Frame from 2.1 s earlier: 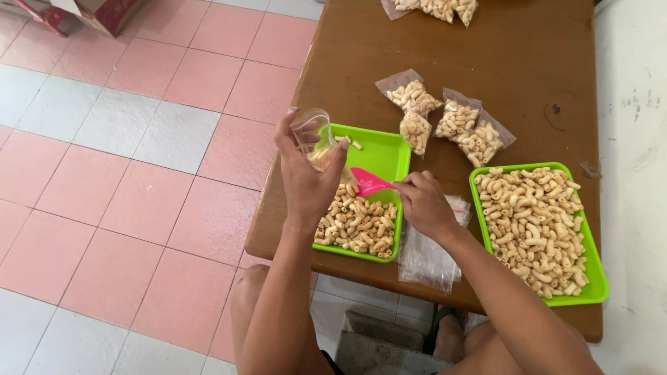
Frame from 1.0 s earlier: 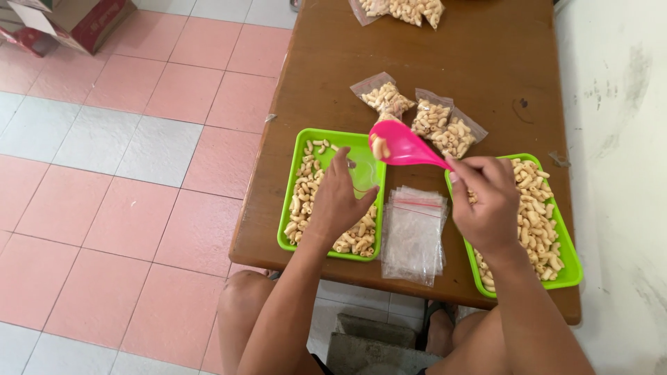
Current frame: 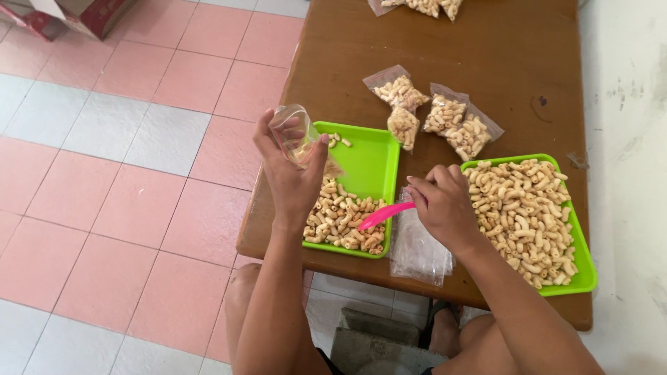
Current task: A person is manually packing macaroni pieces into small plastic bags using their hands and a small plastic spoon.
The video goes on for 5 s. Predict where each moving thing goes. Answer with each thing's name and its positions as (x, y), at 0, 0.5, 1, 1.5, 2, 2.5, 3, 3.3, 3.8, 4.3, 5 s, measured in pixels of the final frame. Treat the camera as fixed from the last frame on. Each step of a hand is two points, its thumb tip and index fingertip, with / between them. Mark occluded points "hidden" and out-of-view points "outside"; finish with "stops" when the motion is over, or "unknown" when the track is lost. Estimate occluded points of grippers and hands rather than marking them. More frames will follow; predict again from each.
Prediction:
pink plastic spoon: (386, 213) (379, 206) (388, 164) (351, 149) (379, 155) (421, 146) (427, 146) (404, 167) (373, 152) (347, 142) (379, 143)
small clear plastic zip bag: (302, 141) (286, 138) (273, 133) (262, 132) (295, 139) (368, 172) (343, 152) (292, 142) (265, 139) (258, 135) (271, 137)
left hand: (324, 136)/(268, 110) (310, 133)/(251, 110) (296, 126)/(236, 108) (287, 125)/(226, 108) (321, 141)/(271, 111) (385, 188)/(357, 141) (365, 161)/(321, 121) (316, 138)/(260, 113) (287, 131)/(225, 111) (282, 130)/(222, 113) (295, 133)/(238, 114)
right hand: (410, 186)/(409, 180) (407, 208)/(409, 203) (408, 172)/(415, 181) (369, 157)/(376, 161) (410, 167)/(408, 166) (459, 175)/(457, 163) (466, 173)/(467, 161) (436, 185)/(437, 176) (392, 163)/(396, 160) (371, 147)/(370, 143) (404, 151)/(402, 148)

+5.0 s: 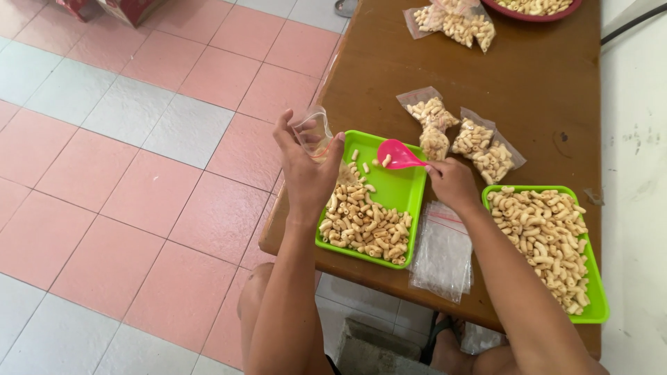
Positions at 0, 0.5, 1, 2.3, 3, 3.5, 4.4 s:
pink plastic spoon: (402, 157) (379, 172) (390, 182) (475, 151) (403, 192) (388, 197) (400, 198)
small clear plastic zip bag: (317, 139) (327, 140) (332, 141) (407, 171) (349, 146) (337, 143) (346, 148)
left hand: (341, 137)/(289, 112) (350, 141)/(300, 115) (355, 142)/(307, 114) (424, 182)/(396, 137) (371, 147)/(325, 114) (361, 148)/(313, 114) (368, 152)/(323, 117)
right hand: (427, 168)/(424, 165) (406, 178)/(401, 174) (419, 188)/(415, 185) (512, 187)/(515, 171) (431, 206)/(424, 198) (416, 205)/(409, 202) (438, 206)/(429, 202)

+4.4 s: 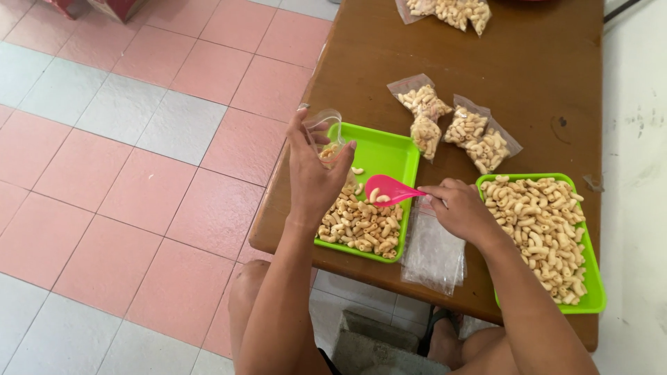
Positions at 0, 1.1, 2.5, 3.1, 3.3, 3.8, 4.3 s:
pink plastic spoon: (392, 191) (387, 192) (440, 150) (417, 178) (408, 182) (373, 186) (401, 164)
small clear plastic zip bag: (328, 143) (338, 146) (389, 170) (345, 149) (340, 147) (332, 147) (338, 151)
left hand: (351, 146)/(303, 110) (362, 149)/(315, 111) (403, 186)/(376, 138) (367, 151)/(321, 112) (364, 152)/(316, 112) (353, 150)/(304, 112) (358, 159)/(316, 117)
right hand: (430, 198)/(421, 194) (419, 201)/(411, 196) (477, 182)/(478, 166) (445, 197)/(442, 186) (435, 199)/(431, 187) (399, 202)/(396, 199) (440, 184)/(431, 175)

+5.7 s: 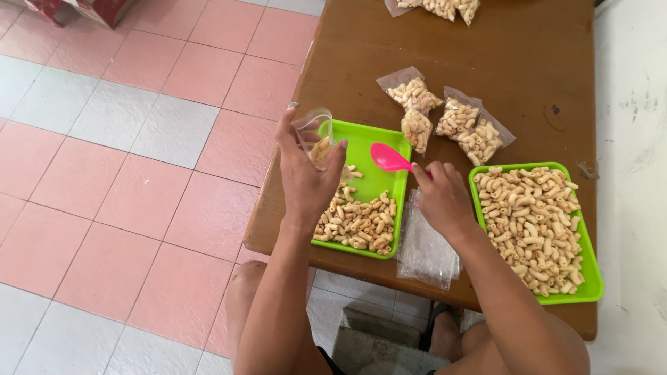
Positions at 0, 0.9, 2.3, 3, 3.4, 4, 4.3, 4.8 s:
pink plastic spoon: (392, 159) (396, 166) (380, 163) (377, 168) (412, 138) (427, 132) (425, 143) (398, 178)
small clear plastic zip bag: (319, 142) (321, 142) (326, 144) (324, 145) (348, 156) (366, 162) (343, 150) (329, 145)
left hand: (343, 143)/(290, 109) (343, 144)/(293, 110) (347, 147)/(296, 110) (344, 147)/(295, 111) (366, 169)/(328, 124) (383, 174)/(352, 127) (364, 151)/(319, 111) (352, 148)/(301, 110)
right hand: (427, 184)/(414, 170) (433, 179)/(421, 169) (411, 181)/(400, 171) (419, 181)/(406, 171) (461, 164)/(447, 148) (483, 171)/(470, 151) (466, 170)/(460, 155) (423, 187)/(419, 183)

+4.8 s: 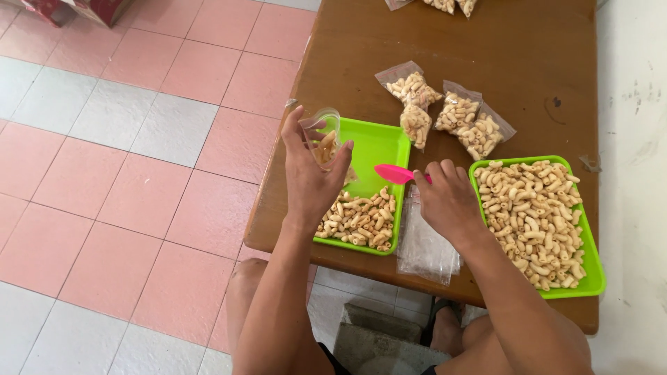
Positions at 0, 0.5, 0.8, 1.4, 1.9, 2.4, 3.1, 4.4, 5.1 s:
pink plastic spoon: (397, 174) (387, 191) (393, 189) (420, 135) (430, 125) (406, 163) (393, 170) (393, 168) (383, 190)
small clear plastic zip bag: (326, 142) (323, 142) (324, 143) (374, 170) (367, 157) (325, 143) (322, 143) (327, 144) (328, 144)
left hand: (349, 145)/(297, 107) (344, 145)/(293, 108) (348, 145)/(298, 108) (392, 183)/(361, 137) (383, 167)/(351, 122) (350, 144)/(300, 108) (346, 147)/(295, 109) (351, 147)/(302, 108) (350, 148)/(303, 109)
right hand: (422, 183)/(419, 178) (419, 191)/(413, 191) (433, 193)/(426, 188) (469, 162)/(464, 148) (478, 159)/(474, 144) (430, 174)/(426, 172) (427, 179)/(418, 178) (418, 180)/(413, 175) (414, 190)/(410, 188)

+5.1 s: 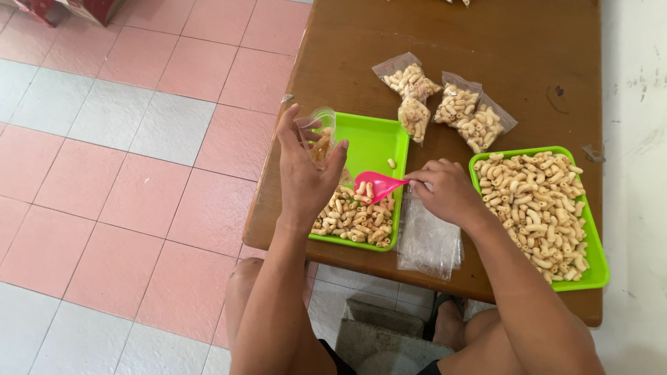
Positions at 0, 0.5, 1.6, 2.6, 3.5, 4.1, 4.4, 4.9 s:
pink plastic spoon: (381, 185) (414, 129) (408, 153) (352, 149) (406, 151) (419, 144) (415, 142) (421, 137)
small clear plastic zip bag: (322, 141) (352, 152) (317, 140) (289, 132) (331, 144) (376, 166) (376, 166) (375, 161)
left hand: (345, 144)/(295, 106) (369, 167)/(333, 119) (340, 137)/(282, 105) (314, 126)/(251, 101) (351, 150)/(306, 111) (394, 178)/(365, 131) stops
right hand: (412, 185)/(408, 182) (465, 150)/(459, 139) (430, 160)/(429, 159) (380, 161)/(374, 156) (453, 161)/(446, 152) (472, 166)/(462, 155) stops

